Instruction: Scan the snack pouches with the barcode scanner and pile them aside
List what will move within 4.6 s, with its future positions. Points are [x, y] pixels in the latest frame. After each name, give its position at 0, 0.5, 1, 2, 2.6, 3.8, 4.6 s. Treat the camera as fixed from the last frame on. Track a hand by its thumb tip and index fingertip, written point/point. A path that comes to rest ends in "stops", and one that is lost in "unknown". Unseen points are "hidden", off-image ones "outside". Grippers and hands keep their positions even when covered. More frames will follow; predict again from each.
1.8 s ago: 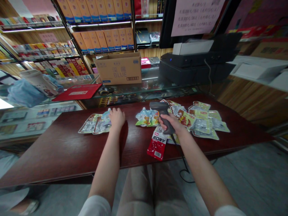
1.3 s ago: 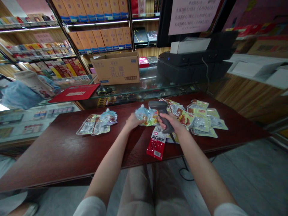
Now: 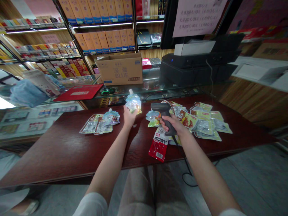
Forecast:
gray barcode scanner: [166, 115] [169, 113] [170, 112] [174, 111] [176, 110] [173, 111] [170, 113]
blue spouted jelly pouch: [133, 103] [130, 104] [111, 113] [107, 120] stops
blue spouted jelly pouch: [153, 118] [153, 118] [153, 118] [153, 118] [155, 117] [143, 107] [140, 102]
left hand: [136, 110]/[130, 106] [132, 110]/[127, 106] [114, 118]/[108, 114] [135, 118]/[134, 117] [152, 121]/[145, 114] [141, 108]/[137, 108] [144, 109]/[139, 105]
right hand: [161, 117]/[164, 120] [165, 114]/[162, 114] [167, 114]/[166, 115] [171, 112]/[171, 115] [173, 110]/[172, 113] [170, 112]/[170, 114] [167, 115]/[167, 116]

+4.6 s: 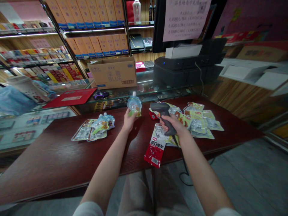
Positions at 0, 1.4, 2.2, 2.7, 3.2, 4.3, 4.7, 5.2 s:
gray barcode scanner: [164, 115] [165, 114] [165, 115] [166, 114] [174, 111] [180, 111] [180, 111] [176, 112]
blue spouted jelly pouch: [134, 105] [104, 118] [101, 122] [92, 124] [87, 128] stops
yellow and clear snack packet: [166, 136] [166, 136] [166, 136] [166, 136] [166, 136] [163, 132] [155, 116] [142, 107]
left hand: [138, 112]/[134, 107] [104, 120]/[101, 119] [106, 123]/[103, 122] [93, 127]/[92, 125] [125, 120]/[128, 119] [154, 129]/[152, 124] [148, 119]/[143, 114] [144, 114]/[140, 113]
right hand: [161, 117]/[162, 118] [161, 116]/[164, 117] [161, 116]/[164, 118] [162, 116]/[164, 117] [170, 112]/[170, 114] [176, 111]/[173, 112] [176, 111]/[173, 112] [172, 112]/[172, 114]

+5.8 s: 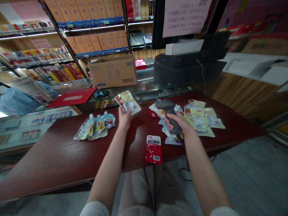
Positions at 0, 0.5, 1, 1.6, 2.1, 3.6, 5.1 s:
gray barcode scanner: [170, 113] [168, 114] [167, 114] [168, 113] [169, 113] [177, 111] [186, 119]
yellow and clear snack packet: [128, 103] [129, 103] [130, 103] [115, 114] [109, 122] [112, 123] [113, 124]
left hand: [132, 109]/[126, 105] [133, 109]/[126, 104] [132, 110]/[127, 104] [113, 117]/[111, 113] [106, 124]/[99, 116] [124, 123]/[127, 119] [154, 113]/[149, 105]
right hand: [166, 114]/[167, 116] [164, 117]/[165, 118] [164, 116]/[165, 118] [163, 116]/[165, 118] [165, 115]/[167, 116] [173, 112]/[172, 113] [183, 120]/[182, 121]

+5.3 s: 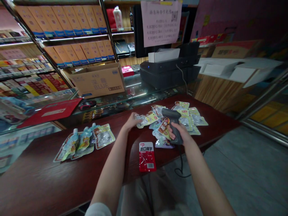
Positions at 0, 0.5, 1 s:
gray barcode scanner: [174, 122] [174, 122] [149, 121]
yellow and clear snack packet: [146, 119] [136, 115] [110, 116]
left hand: [142, 120]/[138, 115] [137, 121]/[135, 115] [115, 119]/[111, 117]
right hand: [171, 123]/[170, 124] [171, 124]/[170, 124] [144, 122]/[146, 123]

